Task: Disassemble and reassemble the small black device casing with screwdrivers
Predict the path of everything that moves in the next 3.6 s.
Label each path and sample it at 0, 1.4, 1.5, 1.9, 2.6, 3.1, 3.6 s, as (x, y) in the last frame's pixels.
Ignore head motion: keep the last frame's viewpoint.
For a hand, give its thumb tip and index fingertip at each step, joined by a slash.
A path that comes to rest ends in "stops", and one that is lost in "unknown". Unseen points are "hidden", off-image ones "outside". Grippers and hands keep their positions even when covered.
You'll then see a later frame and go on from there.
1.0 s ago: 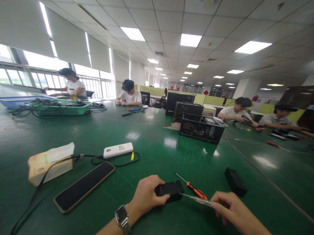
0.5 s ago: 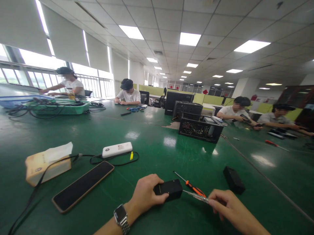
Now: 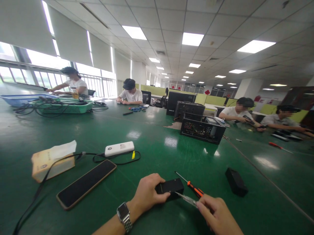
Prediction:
small black device casing: (171, 189) (171, 188) (172, 188) (172, 188) (176, 202) (176, 194) (258, 188)
clear-handled tester screwdriver: (189, 200) (180, 199) (182, 199) (183, 196) (182, 209) (181, 221) (181, 221)
left hand: (166, 195)/(165, 186) (167, 197)/(167, 185) (167, 198)/(167, 186) (167, 198)/(169, 178) (176, 212)/(176, 199) (179, 211)/(174, 180) (167, 188)/(167, 178)
right hand: (196, 202)/(200, 216) (184, 200)/(190, 213) (185, 197)/(191, 211) (188, 194)/(193, 209) (184, 209)/(175, 190) (179, 203)/(171, 187) (259, 179)/(264, 177)

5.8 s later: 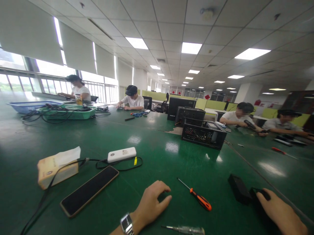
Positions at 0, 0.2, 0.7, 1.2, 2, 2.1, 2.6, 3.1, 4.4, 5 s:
small black device casing: (260, 199) (260, 199) (265, 204) (259, 202) (257, 202) (258, 209) (265, 212) stops
small black device casing: (239, 189) (239, 189) (239, 189) (239, 189) (239, 189) (239, 189) (234, 185) (181, 197) (175, 195) (176, 196)
orange-handled screwdriver: (195, 195) (195, 195) (195, 195) (195, 195) (195, 195) (195, 195) (195, 195) (195, 195) (199, 176) (194, 178)
left hand: (169, 198)/(170, 194) (169, 198)/(171, 195) (170, 198)/(171, 195) (169, 198)/(171, 196) (169, 199)/(170, 197) (169, 199)/(170, 197) (169, 199)/(171, 197) (174, 205)/(178, 185) (169, 199)/(171, 187) (170, 201)/(173, 188)
right hand: (259, 190)/(264, 191) (259, 191)/(264, 192) (271, 190)/(277, 192) (256, 190)/(259, 190) (252, 194)/(252, 189) (252, 194)/(250, 190) (231, 186)/(234, 179) (189, 211)/(183, 193) (205, 166)/(204, 169) (199, 173)/(198, 171)

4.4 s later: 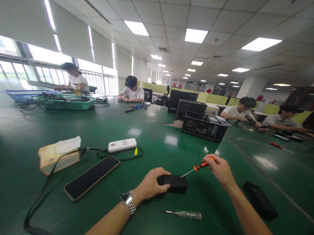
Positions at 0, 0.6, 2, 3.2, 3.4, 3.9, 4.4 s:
orange-handled screwdriver: (199, 167) (195, 168) (192, 173) (188, 170) (188, 170) stops
left hand: (168, 187)/(171, 176) (170, 189)/(173, 178) (170, 189)/(173, 178) (171, 189)/(174, 178) (171, 189)/(174, 178) (170, 189)/(173, 178) (174, 189)/(176, 174)
right hand: (205, 158)/(203, 161) (199, 164)/(197, 162) (197, 166)/(196, 170) (192, 158)/(186, 156) (193, 161)/(186, 157) (191, 159)/(187, 164) (190, 163)/(190, 162)

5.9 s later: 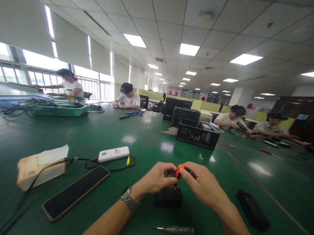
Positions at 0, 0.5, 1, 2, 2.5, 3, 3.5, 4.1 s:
small black device casing: (169, 197) (169, 197) (169, 197) (163, 194) (163, 194) stops
orange-handled screwdriver: (178, 174) (179, 175) (184, 171) (188, 188) stops
clear-handled tester screwdriver: (176, 230) (176, 230) (176, 230) (176, 230) (179, 212) (190, 199) (190, 201) (189, 203)
left hand: (178, 183)/(178, 182) (179, 184)/(181, 183) (182, 186)/(179, 183) (160, 196)/(160, 187) (159, 197)/(159, 188) (158, 190)/(156, 185) (159, 194)/(156, 188) (159, 195)/(157, 188)
right hand: (180, 168)/(184, 178) (181, 166)/(185, 177) (178, 166)/(183, 177) (188, 205)/(189, 201) (186, 218)/(186, 221) (192, 201)/(193, 207) (192, 202)/(193, 210) (192, 202)/(194, 213)

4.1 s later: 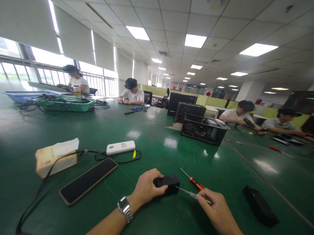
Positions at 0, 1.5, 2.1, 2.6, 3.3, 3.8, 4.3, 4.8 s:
small black device casing: (168, 184) (170, 185) (170, 185) (171, 185) (171, 184) (171, 184) (173, 188) (174, 189)
clear-handled tester screwdriver: (195, 196) (180, 193) (178, 195) (178, 196) (177, 194) (183, 198) (175, 224) (176, 224)
left hand: (165, 187)/(163, 181) (167, 192)/(166, 183) (166, 191)/(167, 182) (167, 191)/(166, 183) (167, 192)/(167, 183) (168, 192)/(166, 184) (171, 197)/(171, 184) (176, 200)/(175, 189)
right hand: (198, 195)/(199, 205) (182, 193)/(182, 205) (180, 197)/(180, 203) (181, 201)/(179, 197) (181, 197)/(180, 204) (186, 197)/(193, 212) (175, 226)/(184, 228) (182, 202)/(179, 192)

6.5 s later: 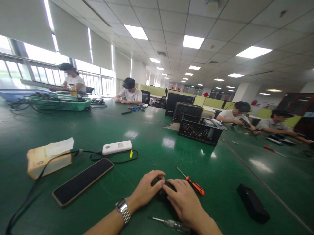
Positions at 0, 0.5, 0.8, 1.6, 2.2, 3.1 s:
small black device casing: (165, 189) (162, 192) (163, 187) (165, 191) (165, 193) (184, 174)
left hand: (163, 182)/(166, 178) (159, 175)/(162, 176) stops
right hand: (170, 196)/(161, 185) (168, 195)/(160, 188) (166, 196)/(158, 186) (168, 200)/(158, 187) (168, 202)/(158, 189) (185, 176)/(182, 166)

